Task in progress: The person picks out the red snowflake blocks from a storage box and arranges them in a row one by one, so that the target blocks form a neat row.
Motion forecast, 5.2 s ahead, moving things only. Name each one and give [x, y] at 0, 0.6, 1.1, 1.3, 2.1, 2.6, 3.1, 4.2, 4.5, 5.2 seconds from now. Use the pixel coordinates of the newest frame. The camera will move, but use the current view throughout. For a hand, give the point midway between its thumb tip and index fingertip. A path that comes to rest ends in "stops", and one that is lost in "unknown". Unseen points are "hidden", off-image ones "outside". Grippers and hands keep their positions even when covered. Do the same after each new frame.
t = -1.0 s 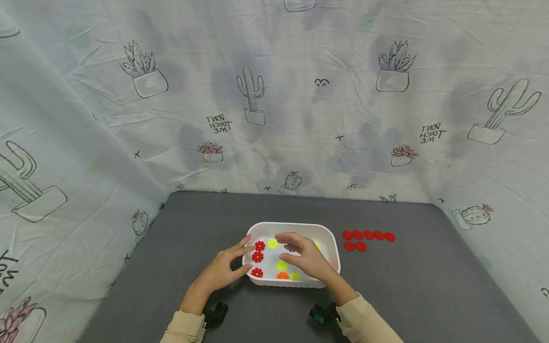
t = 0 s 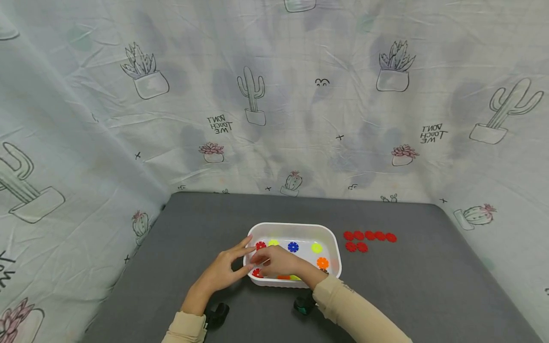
red snowflake block: [257, 273] [257, 273] [258, 272] [258, 271] [266, 264] [290, 251] [325, 239] [376, 242] [375, 245] [374, 247]
right hand: [251, 271] [251, 275] [252, 276] [252, 275] [261, 268] [286, 253] [323, 242] [376, 243] stops

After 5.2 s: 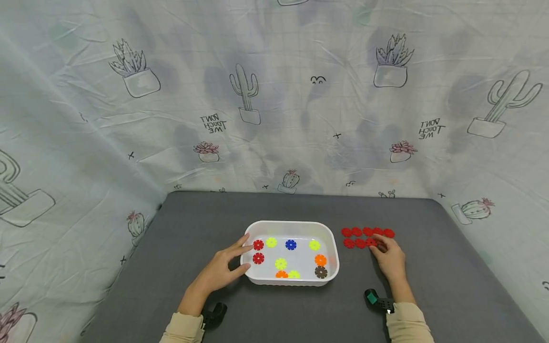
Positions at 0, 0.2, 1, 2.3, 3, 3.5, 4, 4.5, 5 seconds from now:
right hand: [372, 242] [373, 241] [358, 233] [270, 240] [254, 257] [255, 261] [256, 263] [258, 264] [260, 260]

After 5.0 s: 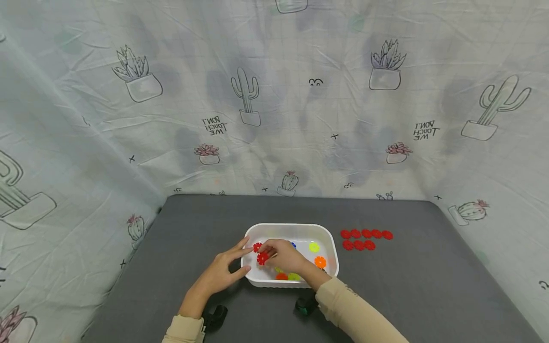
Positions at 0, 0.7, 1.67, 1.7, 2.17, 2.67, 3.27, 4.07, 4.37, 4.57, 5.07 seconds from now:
red snowflake block: [262, 258] [293, 244] [368, 235] [370, 234] [383, 241] [381, 243] stops
right hand: [258, 261] [291, 245] [368, 236] [370, 237] [383, 241] [383, 243] [384, 242] [359, 229] [337, 226] [319, 226] [275, 228]

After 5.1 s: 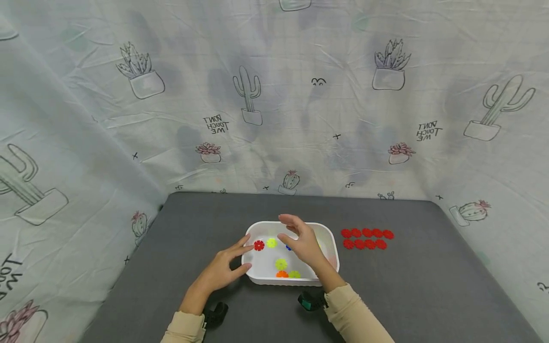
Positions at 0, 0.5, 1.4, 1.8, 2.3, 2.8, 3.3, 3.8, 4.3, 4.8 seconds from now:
red snowflake block: [259, 246] [259, 246] [259, 246] [258, 245] [259, 246] [261, 246] [266, 243] [287, 240] [325, 238] [374, 241]
right hand: [277, 227] [255, 235] [254, 243] [254, 246] [253, 249] [255, 249] [262, 246] [284, 240] [325, 239] [374, 241]

